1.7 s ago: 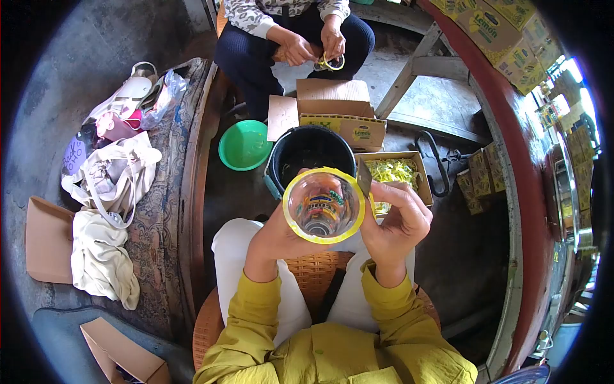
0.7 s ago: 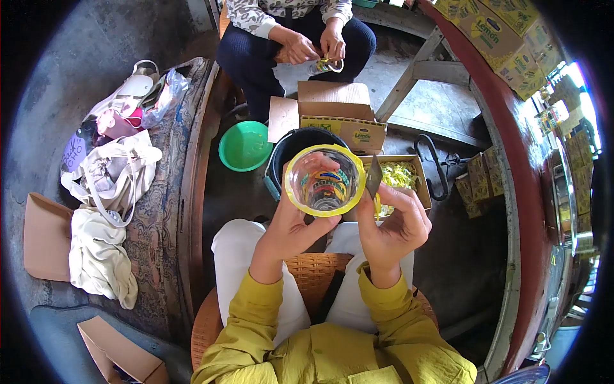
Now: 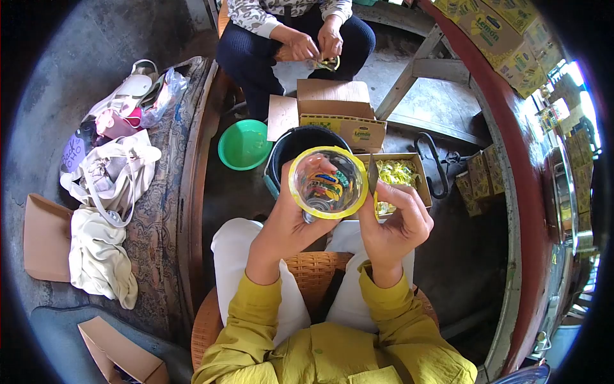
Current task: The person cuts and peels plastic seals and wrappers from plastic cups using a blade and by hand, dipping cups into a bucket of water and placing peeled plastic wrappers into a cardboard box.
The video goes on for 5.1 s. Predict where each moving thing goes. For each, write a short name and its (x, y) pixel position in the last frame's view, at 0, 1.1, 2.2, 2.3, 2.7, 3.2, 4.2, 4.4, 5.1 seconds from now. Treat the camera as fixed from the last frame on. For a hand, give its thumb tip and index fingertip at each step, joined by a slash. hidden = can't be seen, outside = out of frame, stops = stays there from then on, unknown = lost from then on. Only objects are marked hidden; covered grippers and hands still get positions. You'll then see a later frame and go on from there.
clear plastic cup with yellow rim: (327, 183) (326, 192) (326, 192) (326, 193) (339, 202) (323, 189) (320, 182) (323, 182) (331, 182)
flat metal blade: (372, 176) (376, 174) (372, 180) (372, 180) (378, 174) (412, 161) (407, 160) (403, 164) (380, 179)
thin yellow seal strip: hidden (382, 200) (379, 208) (380, 208) (386, 205) (418, 180) hidden hidden hidden
left hand: (343, 220)/(319, 157) (348, 236)/(334, 168) (339, 234)/(324, 168) (341, 235)/(326, 169) (349, 244)/(341, 178) (339, 226)/(335, 167) (333, 213)/(328, 161) (338, 216)/(332, 162) (351, 214)/(328, 161)
right hand: (363, 188)/(376, 182) (368, 190)/(380, 180) (367, 195)/(376, 186) (365, 195)/(376, 186) (370, 191)/(384, 180) (405, 169)/(418, 160) (401, 177)/(404, 151) (399, 170)/(406, 151) (375, 193)/(393, 178)

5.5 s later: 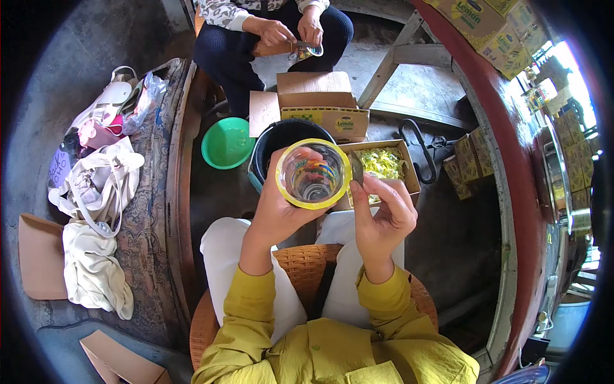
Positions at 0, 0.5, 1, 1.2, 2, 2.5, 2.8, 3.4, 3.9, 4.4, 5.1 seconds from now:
clear plastic cup with yellow rim: (313, 175) (320, 179) (323, 187) (325, 186) (303, 169) (304, 168) stops
flat metal blade: (356, 169) (360, 169) (360, 170) (366, 167) (380, 158) (384, 167) (382, 166) (386, 165) (387, 172) (360, 196) (354, 187)
left hand: (337, 206)/(308, 151) (339, 209)/(317, 156) (338, 218)/(325, 166) (339, 220)/(328, 165) (321, 192)/(305, 149) (319, 190)/(306, 152) (319, 189)/(304, 152) (320, 190)/(307, 152) (319, 191)/(304, 152) (321, 192)/(306, 155) (321, 192)/(307, 158)
right hand: (355, 186)/(364, 175) (358, 184)/(366, 175) (358, 184)/(367, 175) (362, 183)/(372, 175) (378, 158)/(381, 153) (385, 166)/(386, 165) (384, 165)/(384, 166) (388, 165)/(389, 163) (390, 172)/(388, 172) (360, 195)/(360, 196) (355, 185)/(356, 187)

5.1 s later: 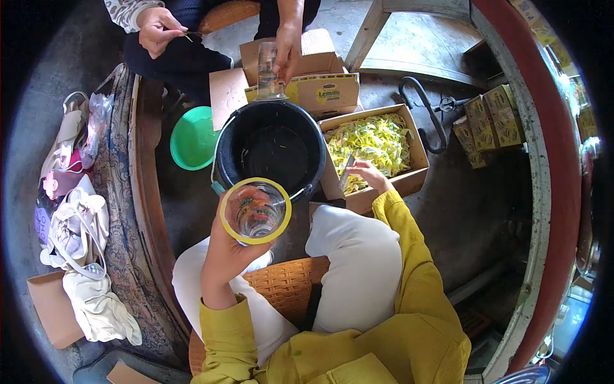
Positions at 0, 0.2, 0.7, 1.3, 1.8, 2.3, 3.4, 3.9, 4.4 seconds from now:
clear plastic cup with yellow rim: (255, 211) (254, 209) (251, 253) (223, 153) (229, 137) (227, 129) hidden hidden hidden
flat metal blade: (346, 172) (363, 157) (415, 149) (381, 176) (386, 175) (396, 180) (386, 186) (388, 176) (390, 167)
left hand: (278, 239)/(252, 191) (278, 238)/(250, 189) (284, 284)/(233, 231) (222, 171)/(236, 140) (231, 153)/(243, 125) (235, 143)/(217, 115) unknown
right hand: (348, 170)/(349, 172) (365, 156)/(365, 156) (424, 148)/(423, 150) (389, 178)/(387, 175) (393, 176)/(392, 173) (399, 180)/(400, 181) (393, 186)/(397, 185) (376, 183)/(383, 179) (374, 179)/(374, 171)

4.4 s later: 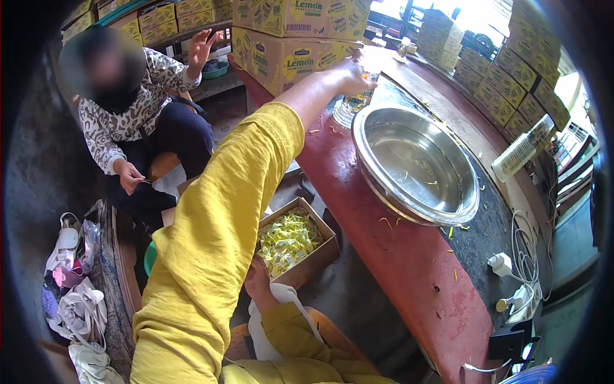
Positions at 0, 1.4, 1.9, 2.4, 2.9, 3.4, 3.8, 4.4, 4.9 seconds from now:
flat metal blade: (257, 248) (246, 257) (270, 259) (271, 251) (281, 250) (268, 246) (255, 259) (233, 249) (186, 243)
plastic cup with yellow lemon seal: hidden hidden hidden hidden hidden (222, 195) (205, 190) (142, 273) (157, 250)
right hand: (249, 257)/(248, 253) (250, 259)/(251, 258) (276, 255)/(278, 252) (278, 246)/(279, 243) (286, 246)/(287, 245) (273, 242)/(275, 240) (258, 252)/(263, 246) (229, 254)/(236, 244) (187, 239)/(179, 225)

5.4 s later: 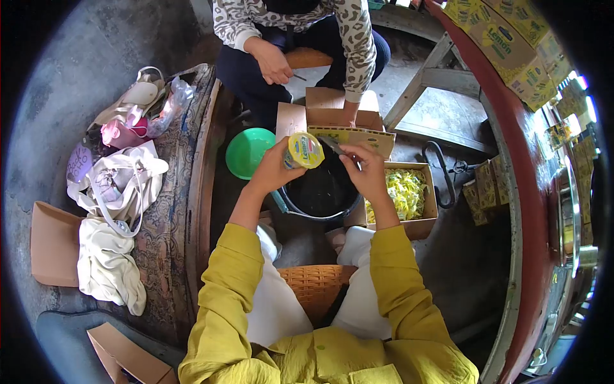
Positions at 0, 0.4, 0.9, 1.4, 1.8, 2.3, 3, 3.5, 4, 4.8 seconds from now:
flat metal blade: (333, 146) (316, 160) (318, 160) (319, 162) (317, 156) (337, 143) (321, 149) (322, 151) (320, 152) (310, 155)
plastic cup with yellow lemon seal: (302, 153) (300, 160) (306, 161) (308, 163) (299, 153) (304, 146) (313, 153) (316, 155) (317, 154) (303, 151)
left hand: (304, 169)/(300, 143) (309, 173)/(308, 146) (315, 176)/(314, 150) (316, 177)/(316, 150) (309, 166)/(304, 143) (315, 160)/(301, 135) (324, 163)/(311, 141) (324, 166)/(314, 142) (324, 165)/(314, 142) (312, 162)/(300, 139)
right hand: (344, 158)/(342, 146) (327, 170)/(317, 154) (329, 171)/(317, 159) (329, 173)/(317, 162) (339, 166)/(327, 158) (345, 156)/(343, 141) (332, 160)/(326, 149) (332, 162)/(324, 151) (332, 165)/(323, 154) (332, 168)/(322, 159)

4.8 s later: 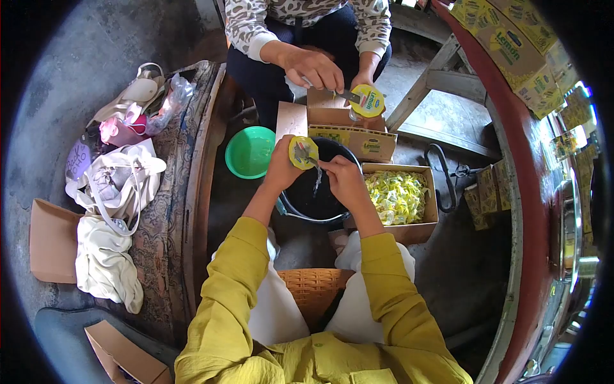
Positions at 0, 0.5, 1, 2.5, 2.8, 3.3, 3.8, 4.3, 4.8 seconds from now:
flat metal blade: (309, 158) (336, 169) (326, 176) (327, 181) hidden hidden hidden hidden hidden
plastic cup with yellow lemon seal: (302, 154) (299, 154) (299, 165) (301, 176) (305, 184) (301, 180) (304, 197) stops
left hand: (311, 165)/(299, 141) (306, 163)/(296, 139) (309, 175)/(312, 151) (316, 174)/(314, 171) (313, 189)/(309, 187) (302, 192)/(300, 167) (302, 203)/(302, 196) stops
right hand: (331, 171)/(321, 162) (342, 175)/(342, 162) (329, 180)/(330, 170) (333, 181)/(332, 176) (335, 186)/(334, 184) stops

